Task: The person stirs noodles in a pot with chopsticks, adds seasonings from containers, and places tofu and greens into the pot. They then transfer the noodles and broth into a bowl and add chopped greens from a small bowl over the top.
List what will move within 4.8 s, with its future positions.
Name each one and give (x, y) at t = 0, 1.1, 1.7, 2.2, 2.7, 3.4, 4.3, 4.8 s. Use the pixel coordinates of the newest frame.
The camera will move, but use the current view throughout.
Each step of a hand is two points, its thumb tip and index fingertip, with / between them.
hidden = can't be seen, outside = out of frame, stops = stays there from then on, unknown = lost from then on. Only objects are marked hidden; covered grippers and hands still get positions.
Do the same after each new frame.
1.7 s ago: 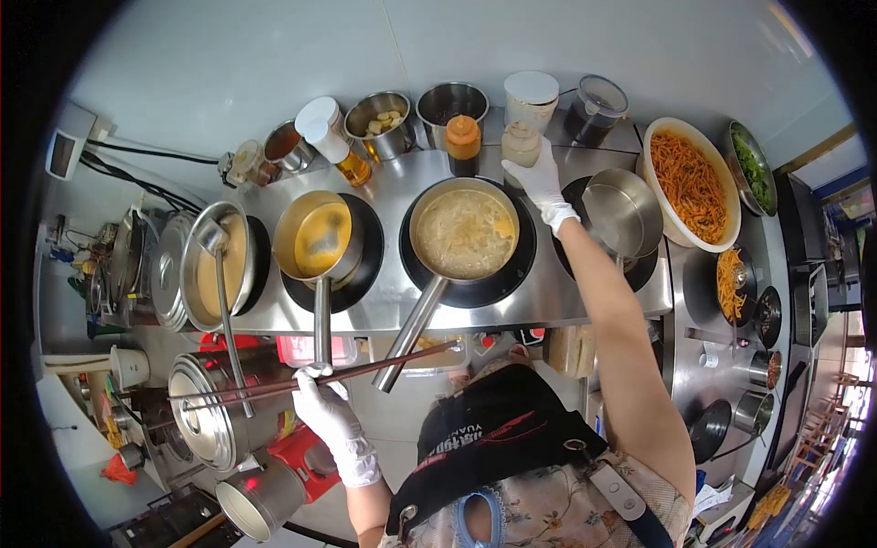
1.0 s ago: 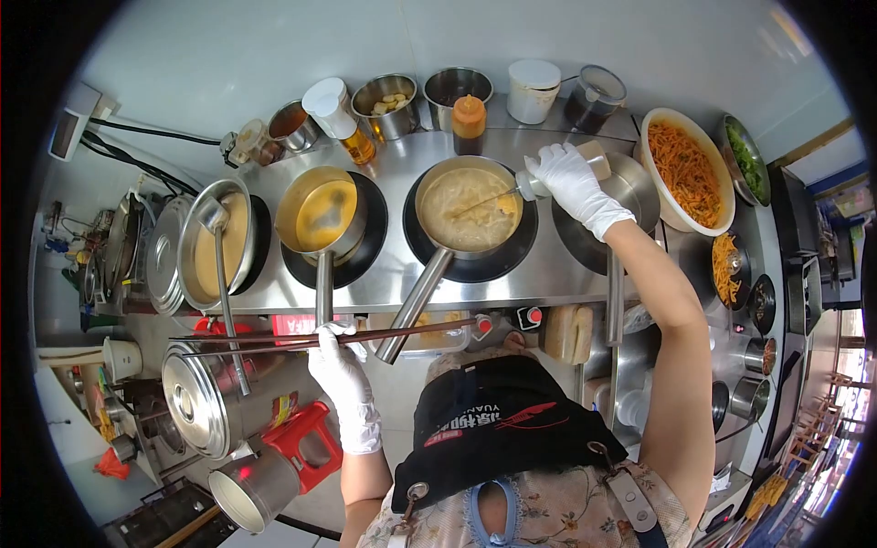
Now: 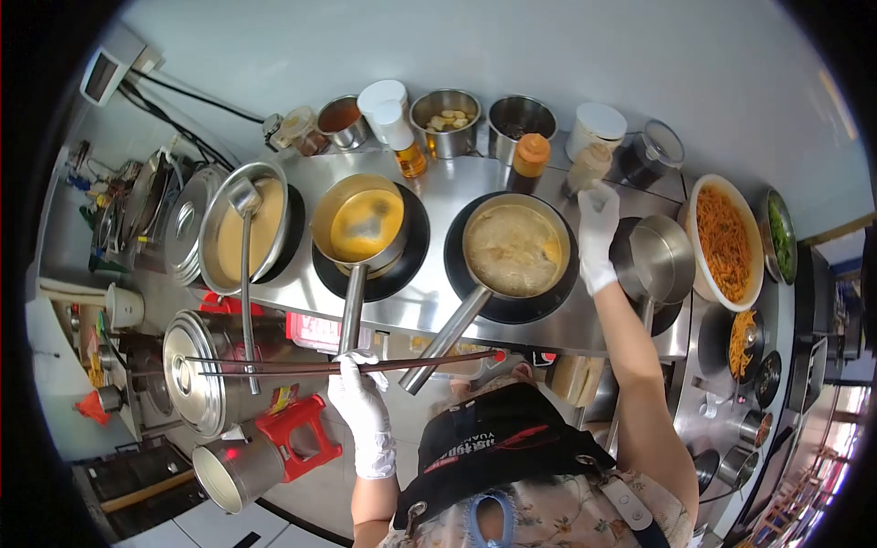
oil spray bottle with white top: (401, 141) (541, 196) (567, 322) (476, 172) (432, 151) stops
long brown chopsticks: (340, 367) (306, 365) (322, 369) (297, 367) (297, 358) (571, 422) (576, 408) (572, 409)
left hand: (341, 357)/(358, 357) (307, 355)/(324, 357) (331, 362)/(349, 365) (303, 359)/(319, 361) (295, 348)/(314, 355) (490, 413)/(492, 410) (470, 340)/(471, 322) (469, 341)/(473, 329)
right hand: (574, 193)/(590, 181) (509, 170)/(513, 142) (545, 301)/(550, 278) (438, 163)/(447, 137) (439, 176)/(455, 151) (610, 499)/(604, 479) (584, 494)/(583, 478) (582, 495)/(586, 479)

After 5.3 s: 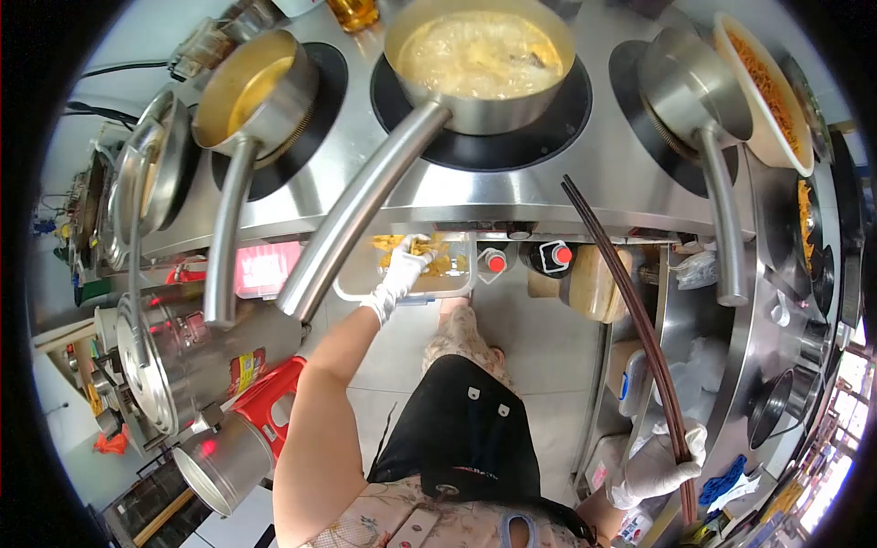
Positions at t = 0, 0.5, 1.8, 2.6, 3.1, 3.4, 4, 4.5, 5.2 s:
long brown chopsticks: (647, 336) (758, 384) (664, 94) (713, 22) hidden (678, 16) (721, 20) (687, 15) (735, 6)
left hand: (435, 256)/(430, 245) (514, 126)/(477, 69) (217, 162)/(231, 138) (236, 309)/(256, 293) (210, 292)/(230, 274) (199, 290)/(218, 269) (195, 282)/(215, 264) (197, 260)/(219, 243) (191, 267)/(214, 250)
right hand: (695, 476)/(692, 440) (769, 513)/(768, 474) (641, 103)/(628, 48) (688, 13)/outside (760, 15)/(735, 2) (656, 10)/outside (700, 13)/outside (654, 7)/outside outside

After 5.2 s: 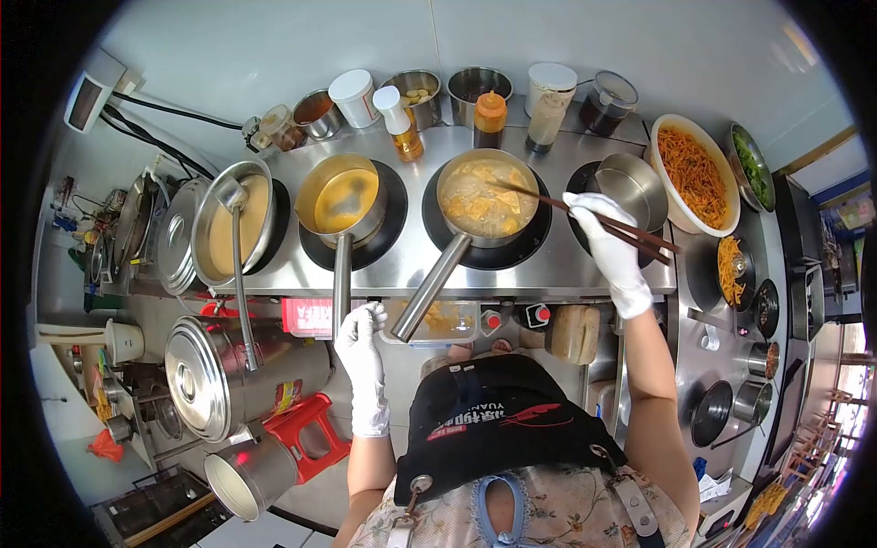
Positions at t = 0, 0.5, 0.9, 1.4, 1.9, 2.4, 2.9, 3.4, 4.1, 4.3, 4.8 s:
long brown chopsticks: (586, 215) (579, 243) (534, 225) (573, 224) (575, 223) (553, 233) (587, 242) (623, 246) (789, 281) (802, 235) (781, 198)
right hand: (572, 215)/(568, 204) (565, 246)/(560, 233) (521, 229)/(512, 216) (556, 225)/(553, 214) (560, 222)/(555, 214) (540, 236)/(536, 225) (568, 241)/(565, 233) (652, 251)/(641, 245) (795, 273)/(792, 264) (809, 241)/(807, 237) (788, 195)/(786, 195)

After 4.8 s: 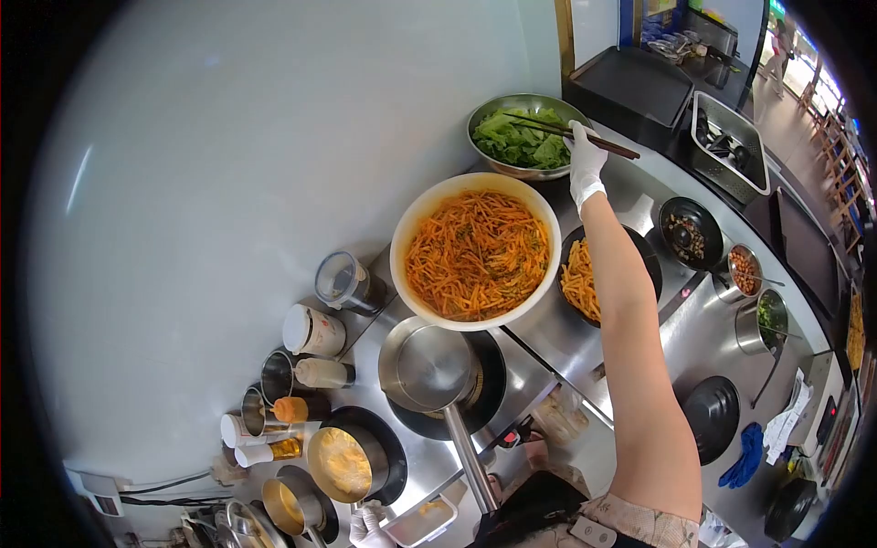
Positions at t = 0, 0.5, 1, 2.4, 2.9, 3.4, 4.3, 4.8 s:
long brown chopsticks: (571, 134) (567, 122) (559, 125) (364, 495) (376, 489) (430, 437) (545, 129) (588, 122)
green lettuce leaf: hidden (486, 117) (461, 123) (337, 462) (341, 453) (341, 462) stops
small green lettuce leaf: hidden hidden hidden hidden hidden hidden (488, 129) (492, 107)
left hand: (368, 509)/(378, 506) (376, 498)/(386, 494) (373, 508)/(380, 504) (348, 546)/(352, 540) (354, 540)/(360, 534) (356, 523)/(364, 518) (366, 501)/(377, 499) (374, 497)/(385, 496)
right hand: (573, 121)/(573, 122) (573, 112)/(572, 112) (602, 150)/(603, 132) (367, 504)/(351, 500) (376, 500)/(360, 496) (444, 416)/(433, 421) (540, 117)/(541, 117) (588, 109)/(583, 106)

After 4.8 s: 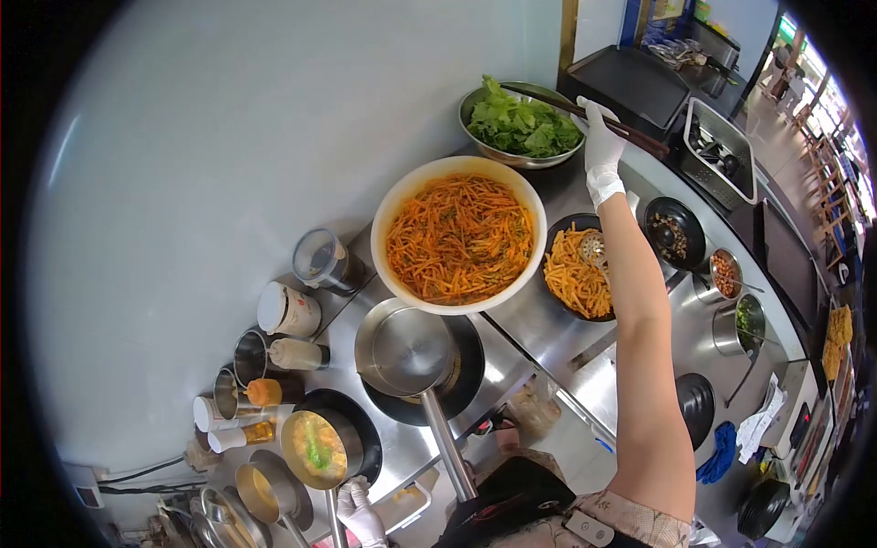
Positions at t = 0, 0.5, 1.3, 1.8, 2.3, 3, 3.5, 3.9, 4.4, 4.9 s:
long brown chopsticks: (586, 115) (620, 201) (345, 522) (349, 521) (342, 527) (351, 537) (349, 532) (342, 526) (344, 516) (364, 492)
small green lettuce leaf: (493, 90) (438, 146) (290, 485) (303, 478) stops
left hand: (352, 484)/(363, 483) (354, 491)/(363, 488) outside outside outside outside outside (378, 529)/(384, 527) (407, 490)/(409, 489) (412, 476)/(413, 477)
right hand: (588, 103)/(583, 99) (647, 199)/(627, 189) (353, 526)/(341, 520) (350, 522)/(340, 517) (344, 529)/(334, 524) (346, 534)/(338, 530) (345, 532)/(336, 527) (339, 527)/(329, 521) (345, 517)/(333, 512) (377, 493)/(366, 482)

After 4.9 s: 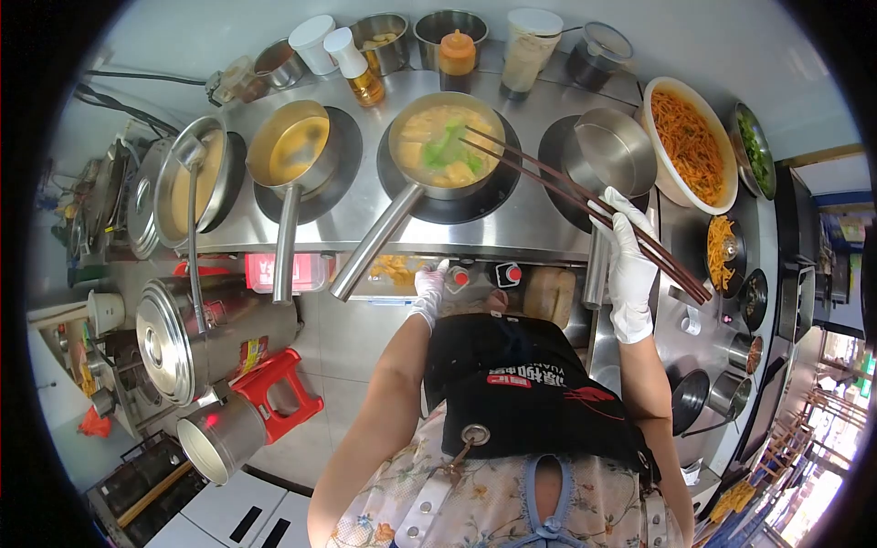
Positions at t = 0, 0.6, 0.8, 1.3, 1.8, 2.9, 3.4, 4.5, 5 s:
long brown chopsticks: (589, 205) (541, 193) (572, 202) (596, 198) (590, 198) (519, 137) (522, 149) (688, 448) (687, 462)
steel saucepan of noodle soup: (447, 144) (447, 144) (447, 144) (447, 144) (447, 144) (446, 142) (443, 144) (679, 340) (697, 390)
handful of fried tofu pieces: (452, 163) (452, 163) (452, 163) (452, 163) (452, 163) (452, 163) (452, 163) (700, 406) (705, 438)
green lettuce leaf: (437, 151) (437, 151) (437, 151) (437, 151) (437, 151) (437, 151) (437, 151) (666, 360) (689, 403)
small green lettuce leaf: (467, 158) (467, 158) (467, 158) (467, 158) (467, 158) (467, 158) (467, 158) (683, 422) (697, 448)
bunch of white noodles: (444, 142) (444, 142) (444, 142) (444, 142) (444, 142) (444, 142) (444, 142) (690, 326) (713, 373)
left hand: (446, 261)/(440, 263) (450, 257)/(440, 257) (449, 258)/(441, 259) (446, 258)/(438, 256) (449, 255)/(439, 258) (367, 248)/(369, 256) (398, 261)/(403, 255) (575, 453)/(577, 434) (629, 454)/(631, 439)
right hand: (620, 217)/(614, 199) (528, 194)/(519, 179) (553, 195)/(545, 182) (587, 195)/(582, 180) (587, 195)/(584, 177) (495, 131)/(489, 125) (507, 148)/(498, 144) (694, 465)/(696, 452) (679, 493)/(683, 483)

